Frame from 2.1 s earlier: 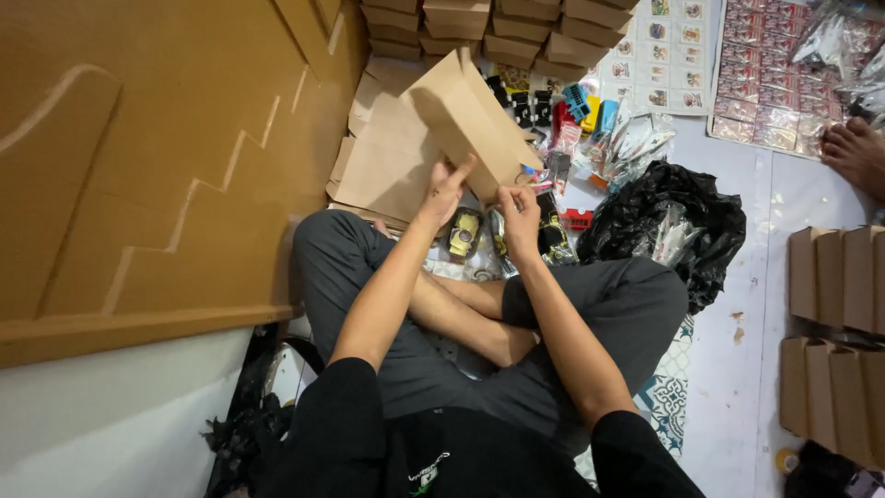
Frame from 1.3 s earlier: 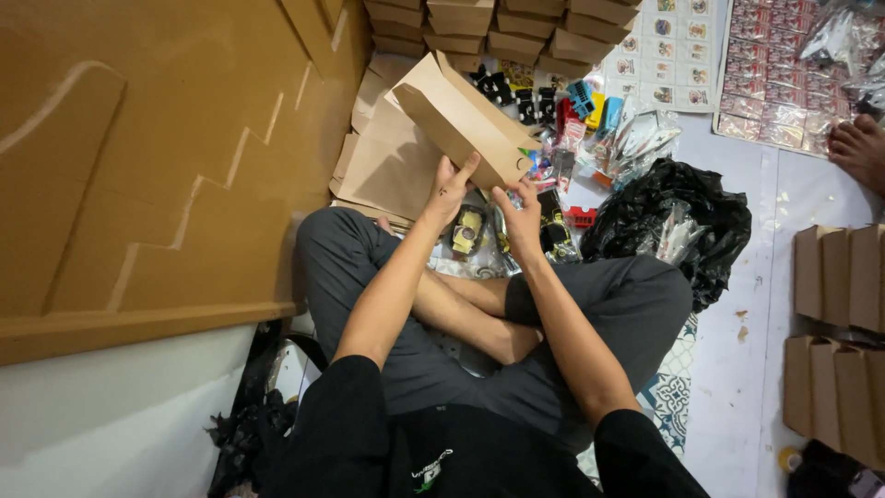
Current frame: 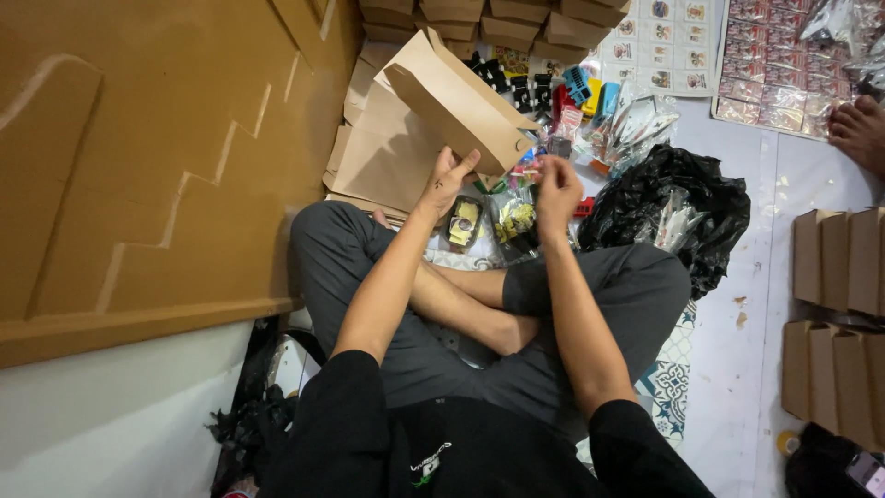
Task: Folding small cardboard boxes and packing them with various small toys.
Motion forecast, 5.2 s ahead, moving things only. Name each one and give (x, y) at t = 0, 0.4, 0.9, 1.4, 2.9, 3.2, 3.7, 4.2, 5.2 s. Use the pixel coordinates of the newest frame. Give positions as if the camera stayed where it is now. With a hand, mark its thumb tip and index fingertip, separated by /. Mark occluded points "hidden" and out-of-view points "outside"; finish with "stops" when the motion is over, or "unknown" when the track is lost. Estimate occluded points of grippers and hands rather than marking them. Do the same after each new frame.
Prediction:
brown cardboard box with round sticker: (459, 104) (465, 97) (460, 102) (458, 97) (504, 128) (500, 126) (469, 113) (494, 139) (460, 102)
left hand: (480, 150)/(474, 138) (482, 153)/(476, 141) (478, 151)/(472, 140) (483, 154)/(478, 143) (429, 111)/(401, 126) (442, 139)/(431, 131) (438, 125)/(412, 117) (471, 152)/(463, 133) (435, 129)/(439, 130)
right hand: (543, 160)/(539, 158) (599, 167)/(592, 164) (516, 168)/(520, 161) (494, 176)/(501, 178) (530, 164)/(525, 168) (514, 165)/(514, 176) (506, 173)/(513, 151) (509, 173)/(501, 172) (490, 173)/(492, 182)

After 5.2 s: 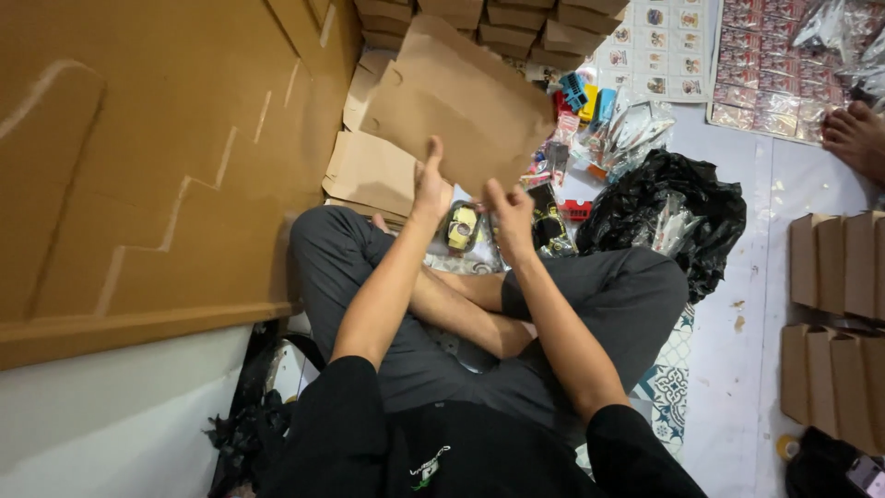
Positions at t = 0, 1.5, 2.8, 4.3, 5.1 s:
brown cardboard box with round sticker: (459, 108) (522, 138) (516, 184) (518, 169) (505, 157)
left hand: (434, 134)/(438, 136) (468, 156)/(460, 151) (485, 165)/(480, 144) (482, 149)/(477, 144) (453, 140)/(449, 127)
right hand: (490, 178)/(491, 187) (542, 172)/(547, 168) (531, 174)/(541, 168) (550, 167)/(585, 164) (549, 176)/(549, 168)

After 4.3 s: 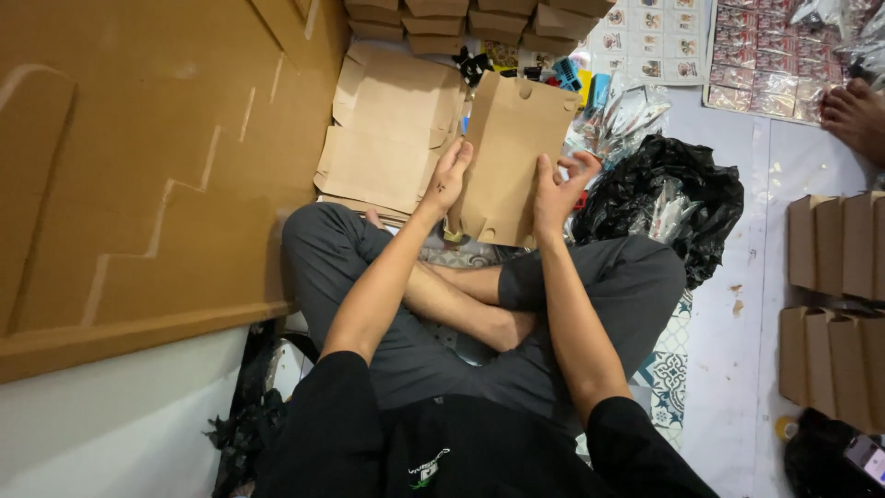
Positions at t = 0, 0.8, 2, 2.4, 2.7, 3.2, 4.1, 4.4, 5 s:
brown cardboard box with round sticker: (513, 158) (500, 146) (507, 143) (478, 170) (474, 171) (489, 120) (486, 126) (487, 149) (493, 226)
left hand: (476, 139)/(471, 133) (446, 129)/(442, 116) (509, 179)/(503, 131) (446, 134)/(434, 126) (429, 126)/(440, 125) (464, 130)/(462, 136) (448, 130)/(447, 130) (471, 147)/(455, 127) (448, 135)/(484, 132)
right hand: (546, 155)/(580, 152) (545, 165)/(545, 157) (514, 164)/(513, 158) (498, 172)/(496, 179) (493, 175)/(491, 185) (524, 169)/(540, 152) (512, 168)/(517, 160) (592, 144)/(600, 117) (522, 183)/(515, 178)

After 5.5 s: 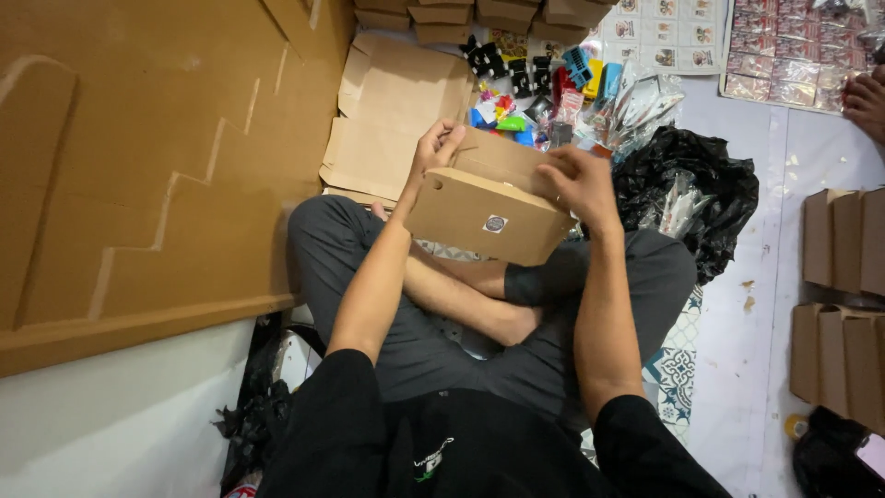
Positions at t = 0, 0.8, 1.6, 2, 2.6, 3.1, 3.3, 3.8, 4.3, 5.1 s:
brown cardboard box with round sticker: (495, 201) (491, 222) (496, 207) (494, 218) (498, 191) (510, 168) (505, 165) (506, 150) (527, 141) (503, 164)
left hand: (461, 131)/(463, 130) (452, 126)/(460, 128) (424, 119)/(436, 130) (465, 132)/(445, 159) (473, 141)/(469, 160) (465, 156)/(471, 144) (473, 151)/(460, 136) (470, 147)/(472, 129) (455, 143)/(473, 129) (457, 132)/(457, 141)
right hand: (535, 170)/(545, 155) (551, 148)/(556, 146) (597, 137)/(561, 144) (529, 164)/(528, 170) (540, 159)/(535, 162) (564, 152)/(562, 157) (609, 137)/(563, 147) (557, 153)/(554, 152) (590, 140)/(584, 133) (554, 144)/(548, 146)

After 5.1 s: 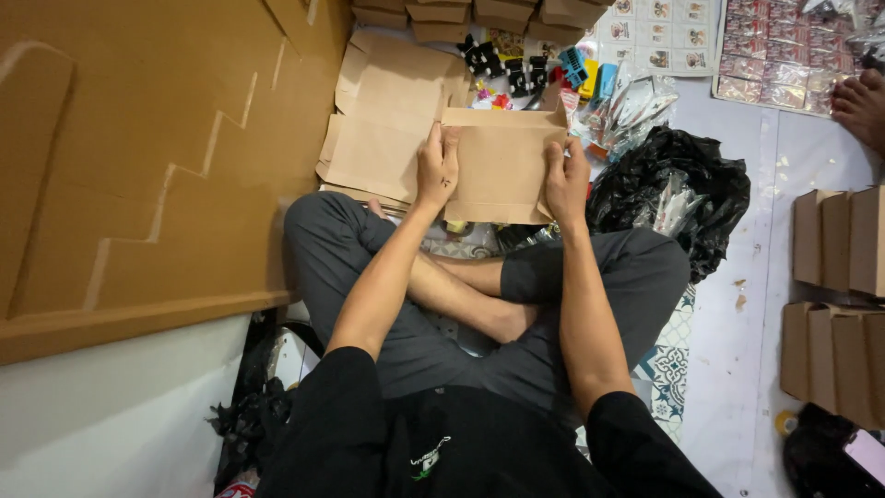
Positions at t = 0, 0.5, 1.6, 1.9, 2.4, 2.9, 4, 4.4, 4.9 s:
brown cardboard box with round sticker: (503, 163) (502, 164) (512, 194) (505, 191) (515, 201) (517, 201) (486, 178) (487, 177) (476, 183)
left hand: (458, 130)/(457, 139) (439, 126)/(460, 130) (469, 132)/(469, 120) (442, 128)/(446, 111) (468, 140)/(476, 147) (541, 138)/(534, 118) (557, 138)/(535, 123) (558, 140)/(537, 127) (553, 144)/(543, 137)
right hand: (554, 144)/(549, 146) (567, 143)/(559, 146) (565, 145)/(564, 124) (563, 147)/(569, 116) (578, 146)/(579, 130) (569, 143)/(570, 125) (556, 151)/(555, 146) (567, 150)/(552, 156) (560, 144)/(559, 147)

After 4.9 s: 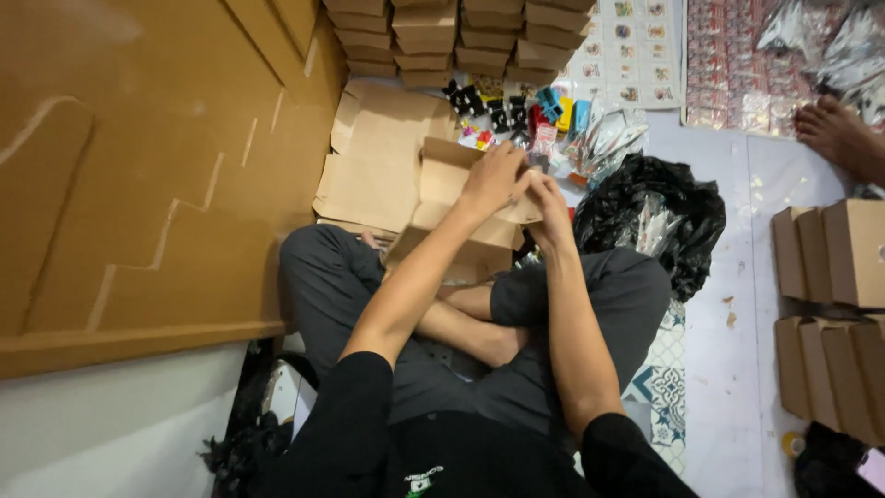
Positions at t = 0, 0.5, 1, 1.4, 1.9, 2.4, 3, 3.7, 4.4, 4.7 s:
brown cardboard box with round sticker: (459, 212) (471, 187) (459, 189) stops
left hand: (529, 173)/(519, 167) (526, 171)/(522, 163) (518, 172)/(494, 164) (520, 179)/(518, 175) (519, 181)/(514, 177) (518, 183)/(515, 180) (508, 185)/(513, 180) (500, 178)/(504, 182) stops
right hand: (536, 173)/(535, 176) (542, 173)/(546, 169) (524, 178)/(528, 173) (528, 177)/(530, 173) (526, 179)/(528, 176) (523, 181)/(525, 178) (519, 182)/(520, 180) stops

